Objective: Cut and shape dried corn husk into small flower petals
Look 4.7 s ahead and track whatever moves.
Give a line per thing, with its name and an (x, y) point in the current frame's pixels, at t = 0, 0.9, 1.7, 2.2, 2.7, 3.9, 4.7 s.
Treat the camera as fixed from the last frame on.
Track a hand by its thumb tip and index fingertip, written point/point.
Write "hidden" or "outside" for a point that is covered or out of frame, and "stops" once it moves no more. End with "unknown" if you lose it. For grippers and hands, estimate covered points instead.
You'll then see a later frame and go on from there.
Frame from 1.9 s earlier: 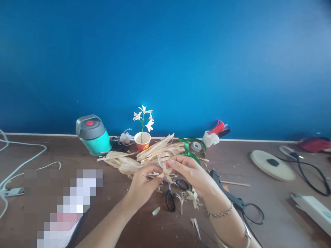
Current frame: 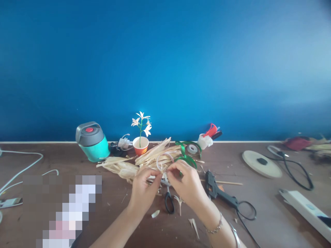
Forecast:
black hot glue gun: (216, 189) (216, 189) (216, 189) (213, 187) (215, 180) (185, 198) (184, 198)
left hand: (159, 174)/(161, 179) (160, 174)/(161, 179) (161, 176)/(163, 179) (162, 178)/(164, 181) (162, 182)/(165, 185) (164, 182)/(166, 188) (164, 183)/(166, 189)
right hand: (171, 172)/(169, 175) (171, 168)/(169, 170) (171, 166)/(171, 173) (227, 197)/(218, 183) (209, 182)/(211, 184) (186, 203)/(183, 205) (187, 204)/(185, 207)

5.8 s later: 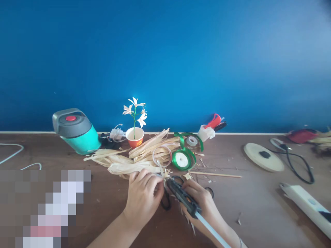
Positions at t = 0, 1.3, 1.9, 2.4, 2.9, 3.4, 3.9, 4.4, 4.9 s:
small corn husk flower: (166, 175) (171, 179) (161, 173) (150, 164) (153, 164) (153, 164) (153, 164) (156, 166) (159, 169)
black hot glue gun: (183, 197) (199, 209) (214, 175) (215, 179) stops
single corn husk petal: (150, 211) (150, 211) (150, 211) (150, 211) (150, 211) (152, 206) (151, 206) (152, 195) (161, 179)
left hand: (160, 179)/(162, 185) (162, 182)/(166, 186) (153, 176)/(155, 177) (145, 169)/(145, 169) (146, 170)/(148, 170) (146, 170)/(148, 170) (146, 170)/(148, 170) (149, 172)/(151, 172) (153, 174)/(154, 177)
right hand: (186, 202)/(182, 204) (193, 212)/(192, 211) (221, 186)/(214, 175) (189, 188)/(185, 188) (153, 209)/(151, 208) (154, 210)/(150, 208) (158, 201)/(155, 206) (155, 195)/(154, 197) (167, 187)/(163, 189)

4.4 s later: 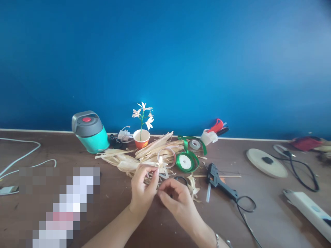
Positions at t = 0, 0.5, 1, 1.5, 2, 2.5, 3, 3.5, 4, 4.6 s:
small corn husk flower: (162, 165) (164, 168) (164, 169) (164, 168) (165, 168) (163, 167) (165, 171) stops
single corn husk petal: (158, 192) (167, 177) (165, 174) hidden hidden hidden hidden hidden hidden hidden
left hand: (155, 171)/(157, 171) (159, 173)/(160, 176) (161, 175)/(163, 180) (162, 175)/(164, 179) (163, 176)/(164, 180) (158, 173)/(160, 177) (159, 175)/(162, 177) (160, 177)/(163, 180) (161, 177)/(165, 179) (162, 175)/(166, 178)
right hand: (161, 192)/(160, 194) (172, 185)/(169, 187) (170, 171)/(167, 172) (171, 171)/(168, 171) (170, 170)/(168, 171) (171, 173)/(171, 172) (168, 174)/(169, 179) stops

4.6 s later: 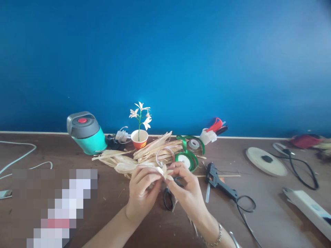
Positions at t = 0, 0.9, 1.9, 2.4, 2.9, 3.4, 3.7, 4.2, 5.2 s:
small corn husk flower: (164, 173) (167, 176) (164, 175) (164, 177) (164, 176) (164, 177) (164, 177) (164, 177) (172, 192)
left hand: (160, 177)/(164, 180) (163, 178)/(164, 177) (160, 174)/(161, 181) (161, 175)/(162, 181) (160, 177)/(164, 178) (159, 177)/(162, 181) (159, 177)/(162, 182) (160, 177)/(163, 183) (170, 188)/(173, 195)
right hand: (166, 177)/(167, 179) (168, 171)/(172, 179) (166, 177)/(171, 188) stops

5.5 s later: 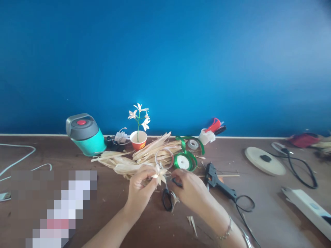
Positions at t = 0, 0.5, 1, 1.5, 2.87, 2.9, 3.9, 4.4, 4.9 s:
small corn husk flower: (160, 174) (158, 172) (158, 171) (160, 173) (161, 174) (161, 174) (167, 174) (163, 173) (163, 172)
black-handled scissors: (168, 187) (169, 188) (172, 193) stops
fringed corn husk stamen: (175, 200) (170, 189) (165, 179) hidden hidden hidden hidden hidden hidden
left hand: (157, 176)/(159, 178) (155, 174)/(158, 176) (153, 175)/(155, 175) (156, 176)/(157, 181) (156, 176)/(160, 179) (156, 176)/(160, 179) (163, 180)/(161, 175) (159, 177)/(162, 178) (159, 177)/(160, 177)
right hand: (172, 181)/(171, 180) (176, 195)/(172, 185) (174, 181)/(169, 180) (158, 180)/(163, 190) (160, 181)/(162, 190) (160, 181)/(162, 190) (171, 171)/(172, 174) (168, 172)/(168, 173) (168, 172)/(168, 173)

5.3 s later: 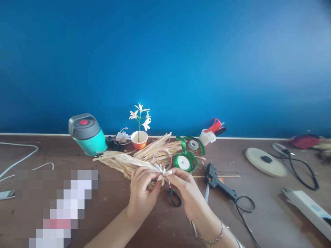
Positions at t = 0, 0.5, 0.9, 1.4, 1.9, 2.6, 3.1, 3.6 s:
small corn husk flower: (163, 174) (162, 174) (162, 174) (161, 173) (157, 170) (152, 165) (155, 167) (157, 170)
black-handled scissors: (173, 191) (173, 191) (173, 191) (173, 191) (173, 185) (189, 186) (181, 185) (181, 184)
left hand: (160, 177)/(162, 179) (159, 176)/(162, 178) (159, 177)/(162, 181) (158, 175)/(159, 181) (156, 171)/(155, 175) (149, 165)/(150, 169) (148, 166)/(151, 169) (152, 168)/(154, 173)
right hand: (164, 174)/(168, 180) (164, 174)/(167, 180) (164, 175)/(166, 180) (167, 172)/(167, 176) (181, 194)/(174, 184) (196, 196)/(184, 179) (173, 192)/(170, 186) (172, 192)/(169, 185)

